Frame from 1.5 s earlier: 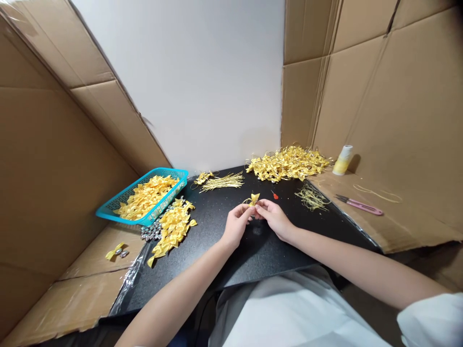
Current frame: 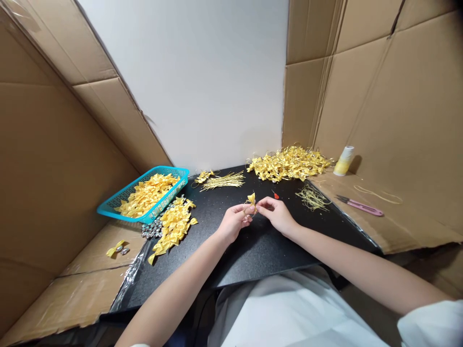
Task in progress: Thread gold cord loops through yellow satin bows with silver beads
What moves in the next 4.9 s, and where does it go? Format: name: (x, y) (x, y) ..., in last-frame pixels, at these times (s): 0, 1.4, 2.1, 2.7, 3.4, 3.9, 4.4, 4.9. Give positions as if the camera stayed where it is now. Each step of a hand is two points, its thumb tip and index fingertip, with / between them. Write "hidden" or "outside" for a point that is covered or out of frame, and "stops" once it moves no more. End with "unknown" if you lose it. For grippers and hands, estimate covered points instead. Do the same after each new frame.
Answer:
yellow satin bow with gold cord and silver bead: (252, 200) (255, 205) (252, 206) (253, 206) (254, 207) (252, 206) (252, 203) (255, 211)
right hand: (254, 208)/(256, 209) (256, 208)/(257, 212) (258, 205)/(259, 206) (257, 204)/(256, 207) (257, 205)/(256, 209) (286, 180)/(286, 182) (277, 183)/(279, 187) (283, 178)/(286, 183)

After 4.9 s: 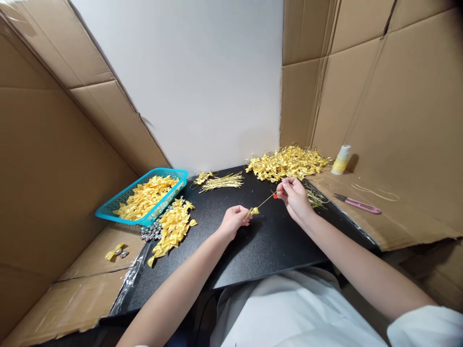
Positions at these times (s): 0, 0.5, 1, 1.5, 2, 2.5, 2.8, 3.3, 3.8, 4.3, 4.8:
left hand: (251, 214)/(248, 216) (251, 215)/(248, 216) (251, 213)/(251, 210) (249, 210)/(244, 211) (237, 198)/(236, 203) (259, 207)/(255, 217) (245, 194)/(247, 204) (254, 205)/(254, 208) (248, 199)/(251, 202) (252, 203)/(254, 205) (250, 202)/(249, 209)
right hand: (281, 178)/(284, 183) (283, 175)/(287, 182) (279, 180)/(284, 184) (276, 187)/(279, 189) (271, 189)/(274, 191) (266, 193)/(267, 196) (258, 201)/(261, 204) (265, 192)/(268, 195) (253, 208)/(258, 211) (263, 195)/(265, 198) (255, 203)/(259, 207)

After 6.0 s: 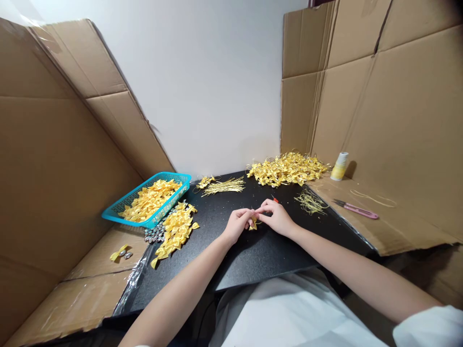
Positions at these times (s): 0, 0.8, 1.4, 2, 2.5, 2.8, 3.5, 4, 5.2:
left hand: (255, 211)/(258, 219) (254, 215)/(254, 227) (255, 217)/(253, 229) (251, 216)/(252, 227) (253, 222)/(249, 232) (253, 223)/(252, 232) (255, 217)/(263, 213) (253, 219)/(262, 218) (260, 217)/(258, 230)
right hand: (255, 215)/(252, 215) (253, 214)/(252, 210) (255, 218)/(254, 214) (255, 214)/(252, 210) (254, 223)/(251, 217) (254, 224)/(252, 220) (259, 203)/(261, 203) (262, 198)/(266, 199) (252, 218)/(254, 216)

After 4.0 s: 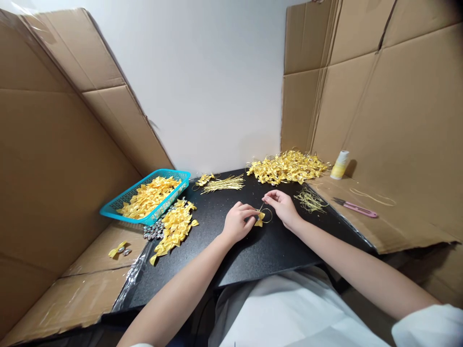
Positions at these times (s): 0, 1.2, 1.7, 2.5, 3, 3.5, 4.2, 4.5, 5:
yellow satin bow with gold cord and silver bead: (260, 218) (257, 227) (258, 208) (258, 213) (260, 219) stops
left hand: (253, 216)/(261, 216) (259, 214)/(257, 227) (250, 211)/(257, 211) (253, 216)/(258, 216) (253, 216)/(256, 215) (255, 212)/(255, 213) (259, 218)/(259, 219) (257, 213)/(258, 211) (261, 215)/(260, 217)
right hand: (262, 196)/(266, 197) (252, 216)/(254, 214) (261, 197)/(262, 199) (257, 206)/(258, 207) (257, 208)/(258, 210) (258, 208)/(259, 210) stops

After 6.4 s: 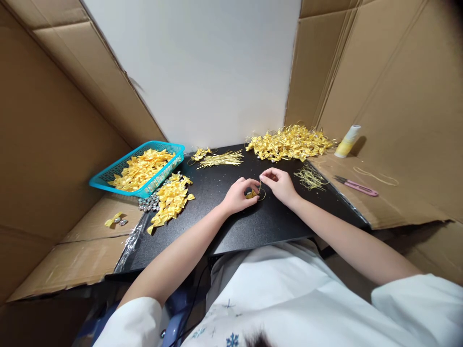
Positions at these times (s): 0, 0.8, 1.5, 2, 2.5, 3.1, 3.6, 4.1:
left hand: (256, 196)/(260, 188) (253, 191)/(256, 188) (253, 195)/(257, 189) (251, 191)/(255, 189) (243, 185)/(246, 177) (248, 200)/(249, 187) (250, 199)/(251, 189) (251, 196)/(253, 193)
right hand: (260, 176)/(261, 179) (263, 170)/(266, 173) (262, 171)/(265, 173) (266, 167)/(270, 170) (265, 168)/(270, 171) (259, 178)/(264, 179) (270, 200)/(271, 203) (269, 191)/(270, 194)

